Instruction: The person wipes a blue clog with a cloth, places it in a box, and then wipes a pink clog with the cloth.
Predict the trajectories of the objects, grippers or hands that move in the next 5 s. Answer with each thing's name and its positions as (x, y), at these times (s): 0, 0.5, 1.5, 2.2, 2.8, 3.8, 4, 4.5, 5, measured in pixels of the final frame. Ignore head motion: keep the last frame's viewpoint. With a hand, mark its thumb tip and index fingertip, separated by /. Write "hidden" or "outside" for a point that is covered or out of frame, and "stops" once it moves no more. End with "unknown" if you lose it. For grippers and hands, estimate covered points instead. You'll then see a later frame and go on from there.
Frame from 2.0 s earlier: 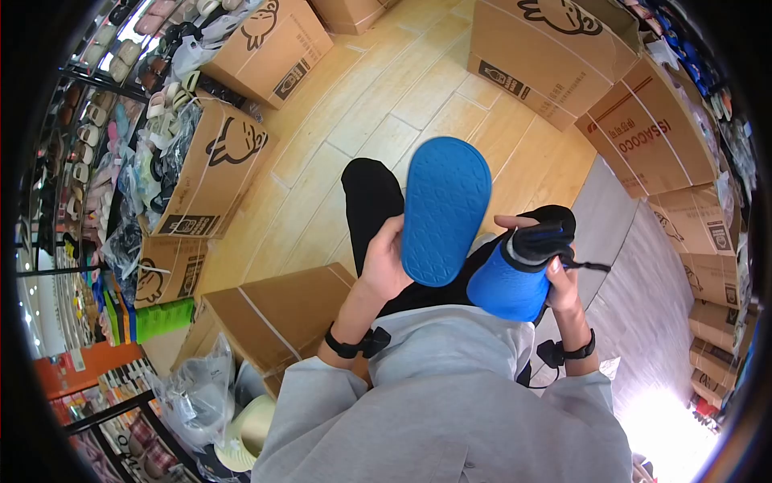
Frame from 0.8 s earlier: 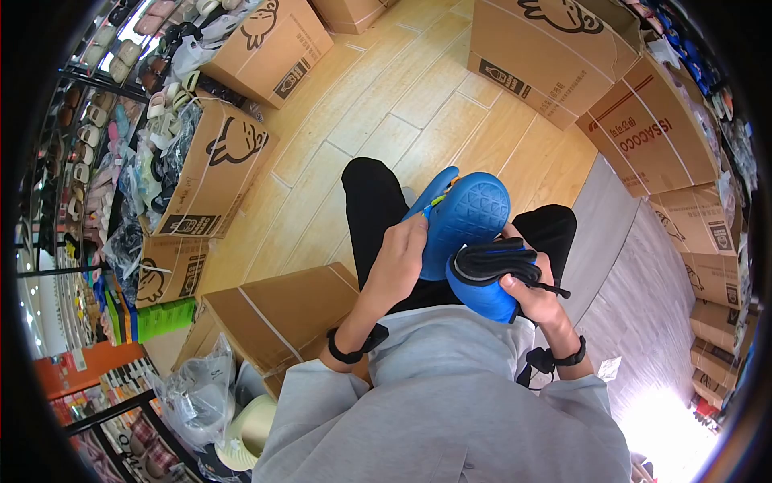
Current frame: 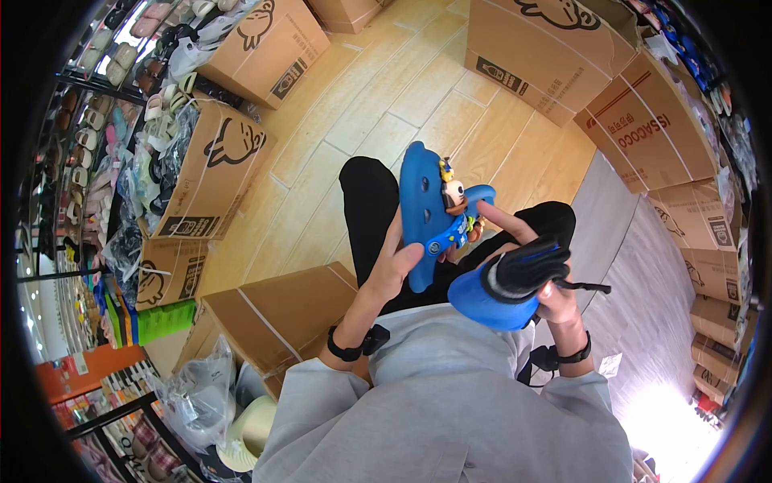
blue clog with cartoon charms: (431, 216) (423, 213) (436, 220) (433, 206) (427, 205) (402, 187) (402, 189) (412, 194) (421, 194)
blue clog with cartoon charms: (476, 209) (474, 221) hidden hidden (485, 196) hidden hidden hidden hidden
blue and black cleaning cloth mitt: (504, 287) (536, 248) (496, 260) (506, 240) (521, 273) (497, 212) (494, 216) (505, 214) (506, 213)
left hand: (416, 244)/(437, 201) (374, 224)/(437, 210) (379, 227)/(429, 210) (381, 207)/(435, 193) (395, 230)/(452, 208) (368, 225)/(409, 182) (366, 223)/(401, 184) (381, 223)/(433, 183) (394, 215)/(444, 189)
right hand: (539, 288)/(496, 262) (574, 233)/(561, 211) (484, 292)/(474, 272) (485, 274)/(495, 233) (504, 291)/(498, 267) (482, 238)/(479, 206) (486, 225)/(486, 193) (501, 220)/(503, 201) (486, 234)/(501, 193)

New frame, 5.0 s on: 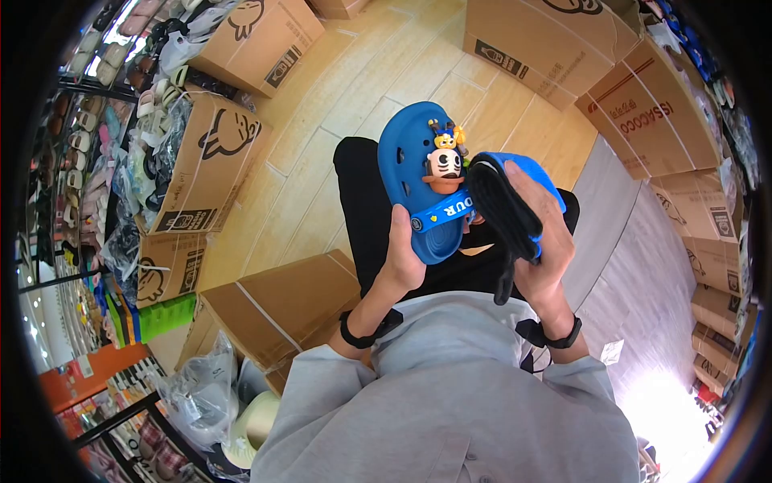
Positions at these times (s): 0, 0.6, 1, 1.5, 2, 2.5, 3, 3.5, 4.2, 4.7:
blue clog with cartoon charms: (423, 181) (425, 167) (424, 168) (434, 173) (438, 176) (431, 183) (439, 186) (446, 195) (442, 202) (447, 206)
blue clog with cartoon charms: hidden hidden hidden (460, 228) (468, 235) (477, 241) (483, 244) (488, 256) (482, 264) (484, 273)
blue and black cleaning cloth mitt: (514, 202) (513, 211) (514, 211) (512, 212) (512, 213) (512, 210) (514, 213) (518, 220) (509, 223) (515, 226)
left hand: (395, 204)/(447, 175) (410, 195)/(433, 163) (410, 197)/(418, 168) (426, 198)/(421, 172) (425, 199)/(435, 175) (381, 186)/(455, 183) (384, 184)/(448, 183) (392, 190)/(465, 204) (391, 194)/(456, 205) (393, 199)/(461, 217)
right hand: (493, 223)/(509, 180) (492, 230)/(482, 205) (502, 232)/(489, 202) (506, 226)/(496, 195) (506, 227)/(498, 197) (519, 224)/(511, 179) (502, 237)/(504, 196) (501, 249)/(510, 211) (498, 254)/(494, 219) (506, 256)/(501, 227)

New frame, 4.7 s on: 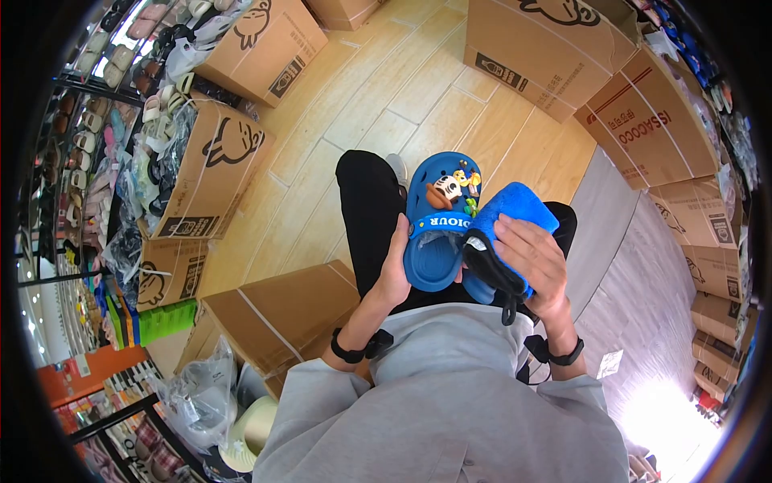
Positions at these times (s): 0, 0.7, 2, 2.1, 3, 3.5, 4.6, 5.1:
blue clog with cartoon charms: (443, 219) (460, 219) (465, 239) (469, 241) (462, 237) (455, 232) (460, 227) (452, 223)
blue and black cleaning cloth mitt: (508, 238) (531, 238) (549, 210) (549, 206) (539, 223) (533, 226) (530, 225) (521, 228)
left hand: (391, 212)/(457, 229) (414, 217)/(471, 228) (431, 220)/(476, 228) (434, 223)/(482, 235) (418, 219)/(479, 251) (407, 215)/(472, 252) (414, 213)/(477, 244) (403, 210)/(473, 234)
right hand: (499, 267)/(493, 240) (522, 255)/(531, 225) (543, 226)/(534, 190) (548, 225)/(539, 186) (540, 232)/(538, 202) (523, 239)/(532, 206) (517, 243)/(525, 213) (515, 246)/(518, 210)

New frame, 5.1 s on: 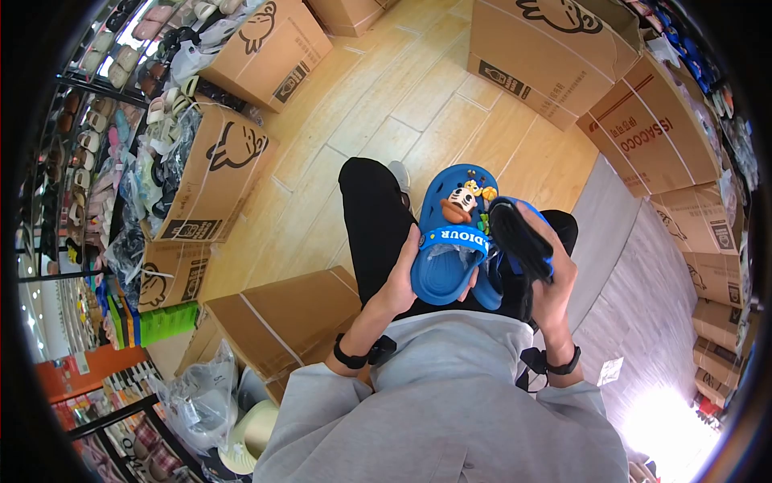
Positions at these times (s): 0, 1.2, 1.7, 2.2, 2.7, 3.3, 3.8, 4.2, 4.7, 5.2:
blue clog with cartoon charms: (454, 233) (453, 223) (446, 225) (444, 224) (438, 221) (432, 209) (408, 212) (389, 207) (411, 214) (471, 237)
blue clog with cartoon charms: (489, 284) hidden (479, 285) (481, 279) (474, 274) (465, 255) (458, 240) (452, 230) (468, 227) (514, 234)
blue and black cleaning cloth mitt: (521, 239) (517, 242) (513, 244) (514, 240) (510, 241) (480, 264) (508, 250) (483, 310) (497, 296) (509, 307)
left hand: (405, 221)/(474, 244) (424, 226)/(470, 241) (411, 226)/(460, 220) (405, 226)/(459, 223) (392, 223)/(456, 225) (388, 216)/(447, 202) (359, 221)/(432, 208) (336, 223)/(417, 200) (356, 225)/(434, 223) (414, 249)/(458, 233)
right hand: (515, 256)/(518, 222) (496, 269)/(505, 230) (491, 268)/(503, 231) (498, 261)/(501, 226) (495, 261)/(497, 228) (469, 296)/(453, 273) (512, 273)/(501, 234) (489, 323)/(473, 297) (510, 289)/(499, 270) (541, 281)/(517, 264)

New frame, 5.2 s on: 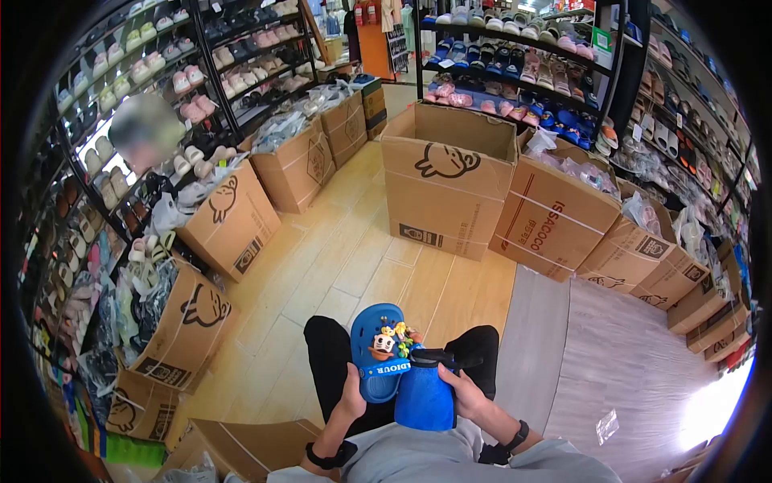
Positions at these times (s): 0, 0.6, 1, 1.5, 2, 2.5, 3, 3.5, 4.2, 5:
blue clog with cartoon charms: (382, 350) (398, 345) (379, 323) (365, 287) (353, 280) (345, 198) (401, 43) (425, 23) (412, 43) (422, 49)
blue clog with cartoon charms: (411, 342) (428, 334) (417, 310) (405, 283) (391, 277) (396, 203) (467, 46) (471, 32) (450, 34) (440, 56)
blue and black cleaning cloth mitt: (426, 391) (441, 387) (431, 367) (407, 317) (381, 294) (386, 207) (463, 10) (465, 3) (452, 18) (520, 111)
left hand: (345, 362)/(375, 351) (357, 352)/(400, 342) (345, 323)/(400, 322) (340, 295)/(363, 288) (332, 287)/(346, 284) (343, 207)/(342, 210) (411, 48)/(404, 45) (431, 25)/(421, 25) (393, 36)/(410, 46) (411, 40)/(416, 50)
right hand: (439, 365)/(425, 364) (461, 354)/(428, 356) (457, 339)/(428, 338) (431, 309)/(416, 308) (392, 302)/(388, 297) (398, 225)/(392, 220) (460, 56)/(454, 48) (486, 48)/(458, 25) (463, 42)/(447, 30) (521, 125)/(516, 117)

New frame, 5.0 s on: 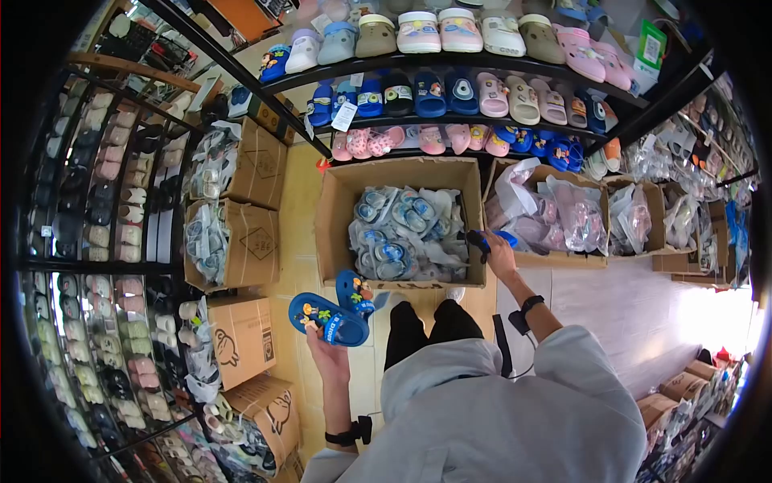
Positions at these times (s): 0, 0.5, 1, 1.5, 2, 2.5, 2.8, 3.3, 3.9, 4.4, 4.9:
blue clog with cartoon charms: (327, 319) (318, 283) (314, 276) (316, 279) (335, 264) (364, 263) (375, 271) (377, 273) (373, 268) (397, 277) (415, 283)
blue clog with cartoon charms: (355, 296) (341, 261) (343, 254) (342, 260) (364, 241) (393, 226) (404, 226) (407, 243) (409, 245) (413, 244) (424, 245)
left hand: (305, 327)/(317, 311) (293, 289)/(308, 276) (290, 281)/(304, 269) (291, 284)/(308, 271) (324, 270)/(333, 259) (367, 274)/(362, 259) (383, 284)/(374, 266) (386, 280)/(378, 269) (363, 271)/(373, 265) (393, 280)/(396, 270) (393, 281)/(409, 272)
right hand: (490, 253)/(484, 233) (484, 255)/(486, 235) (483, 259)/(484, 235) (483, 263)/(490, 236) (418, 261)/(415, 253) (410, 237)/(393, 242) (417, 242)/(413, 238) (424, 248)/(423, 241) (435, 239)/(430, 239) (420, 262)/(423, 234) (423, 283)/(422, 263)

